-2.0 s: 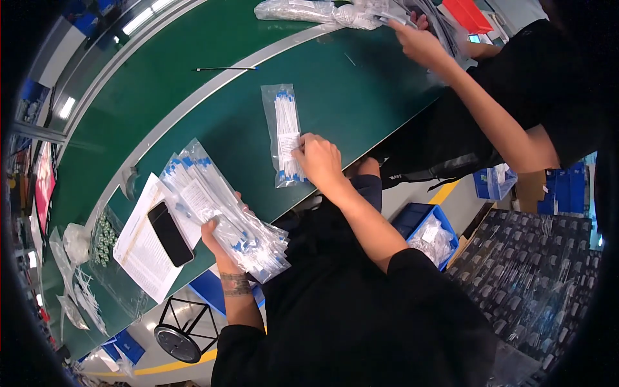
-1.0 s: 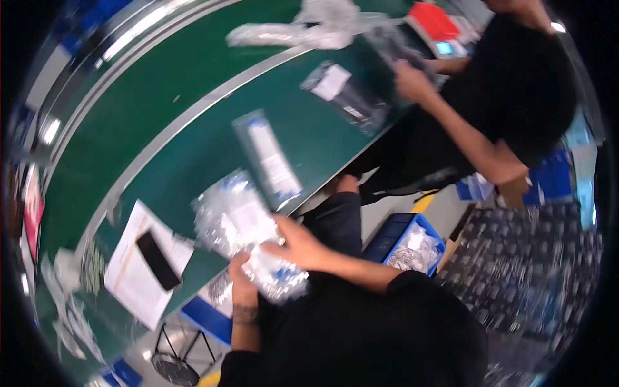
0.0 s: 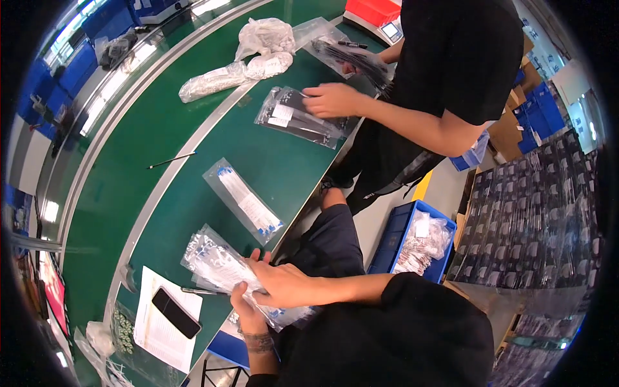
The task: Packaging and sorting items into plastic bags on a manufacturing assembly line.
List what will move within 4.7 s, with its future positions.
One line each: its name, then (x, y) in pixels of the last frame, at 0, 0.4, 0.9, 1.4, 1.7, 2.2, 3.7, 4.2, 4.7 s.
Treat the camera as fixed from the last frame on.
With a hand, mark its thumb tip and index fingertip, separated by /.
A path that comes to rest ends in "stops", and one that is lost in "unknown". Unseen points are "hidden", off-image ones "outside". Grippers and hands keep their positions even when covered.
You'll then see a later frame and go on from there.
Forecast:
stack of bagged white cables: (242, 276) (224, 259) (215, 247) (213, 256) (218, 277) (230, 283) (236, 286) (222, 294) (221, 296)
clear bag of white cables: (244, 201) (244, 201) (244, 201) (244, 200) (243, 205) (233, 213) (208, 230) stops
clear bag of white cables: hidden hidden hidden hidden hidden (242, 282) (248, 237) (241, 221) (232, 220)
left hand: (243, 286)/(243, 255) (204, 259)/(217, 237) (200, 244)/(208, 226) (204, 260)/(209, 237) (219, 283)/(221, 258) (240, 294)/(238, 270) (239, 294)/(236, 274) (227, 302)/(223, 284) (224, 304)/(222, 288)
right hand: (257, 297)/(248, 261) (246, 223)/(250, 208) (267, 183)/(270, 182) (255, 199)/(261, 182) (247, 212)/(252, 189) (235, 210)/(230, 193) (247, 233)/(239, 224) (256, 234)/(262, 233) (242, 240)/(247, 232)

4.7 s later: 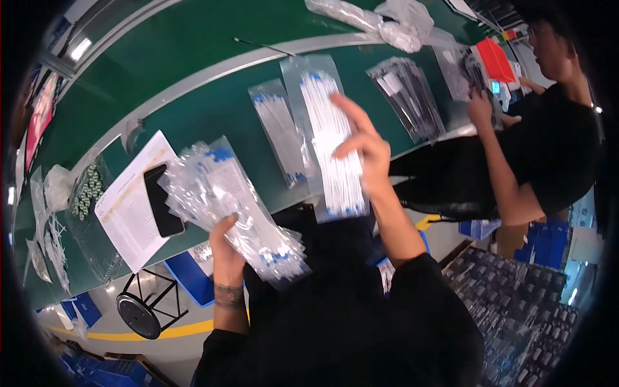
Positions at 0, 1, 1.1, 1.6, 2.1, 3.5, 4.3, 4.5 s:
stack of bagged white cables: (232, 208) (245, 201) (243, 204) (231, 211) (238, 208) (239, 211) (217, 222) (215, 220)
clear bag of white cables: (327, 138) (276, 130) (276, 130) hidden hidden hidden hidden hidden
clear bag of white cables: hidden (271, 200) (277, 195) (289, 138) (274, 139) hidden hidden hidden
clear bag of white cables: hidden hidden hidden hidden hidden (269, 134) (297, 119) (290, 98)
left hand: (233, 220)/(236, 200) (256, 213)/(255, 190) (252, 210)/(254, 190) (230, 217)/(239, 197) (242, 215)/(244, 193) (245, 220)/(250, 199) (220, 229)/(225, 206) (216, 230)/(219, 206)
right hand: (323, 164)/(333, 160) (272, 210)/(277, 183) (276, 203)/(282, 186) (294, 145)/(292, 139) (287, 167)/(278, 144) (261, 200)/(257, 183) (301, 120)/(306, 117) (323, 99)/(319, 95)

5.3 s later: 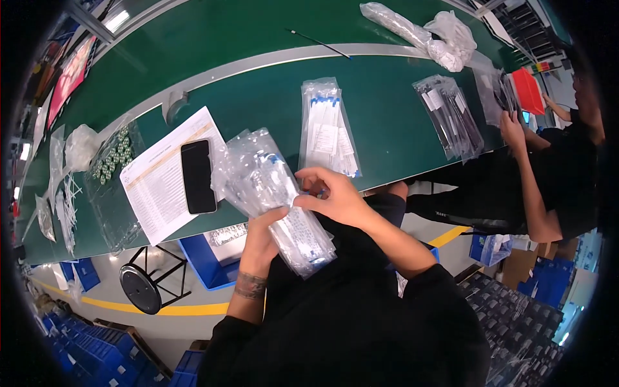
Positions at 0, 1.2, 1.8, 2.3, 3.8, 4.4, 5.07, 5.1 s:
stack of bagged white cables: (274, 198) (283, 196) (270, 201) (276, 198) (283, 194) stops
clear bag of white cables: (288, 205) (332, 136) hidden hidden hidden hidden hidden hidden
clear bag of white cables: hidden (307, 215) (349, 159) (351, 156) (344, 147) (344, 147) hidden hidden
clear bag of white cables: hidden hidden hidden hidden (298, 204) (330, 189) (340, 135) (340, 135)
left hand: (284, 211)/(285, 190) (298, 211)/(297, 189) (275, 208)/(285, 190) (279, 208)/(289, 192) (299, 209)/(300, 188) (293, 204)/(295, 184) (306, 207)/(304, 184) (306, 208)/(303, 184)
right hand: (300, 198)/(301, 177) (306, 217)/(315, 185) (346, 152)/(344, 141) (344, 165)/(344, 143) (355, 130)/(366, 118) (333, 185)/(341, 183) (336, 158)/(343, 145) (324, 176)/(331, 162)

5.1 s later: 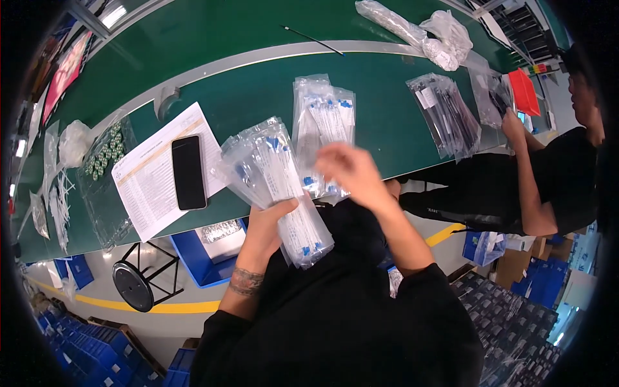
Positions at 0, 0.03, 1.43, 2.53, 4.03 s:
clear bag of white cables: (292, 192) (293, 192) (331, 129) hidden hidden
clear bag of white cables: hidden hidden (299, 191) (313, 120) hidden
clear bag of white cables: hidden hidden hidden (300, 193) (333, 129)
right hand: (327, 153)/(334, 141) (313, 172)/(321, 158) (307, 180)/(313, 165) (302, 190)/(310, 171) (313, 179)/(329, 178)

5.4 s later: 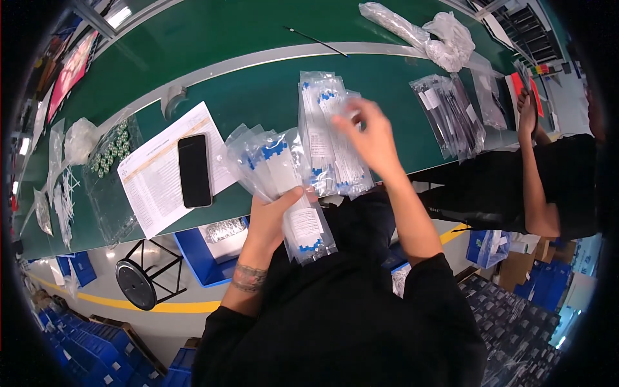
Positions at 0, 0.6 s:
clear bag of white cables: (295, 196) (370, 114)
left hand: (300, 191)/(299, 174) (278, 184)/(287, 176)
right hand: (335, 127)/(345, 110) (397, 107)/(400, 102)

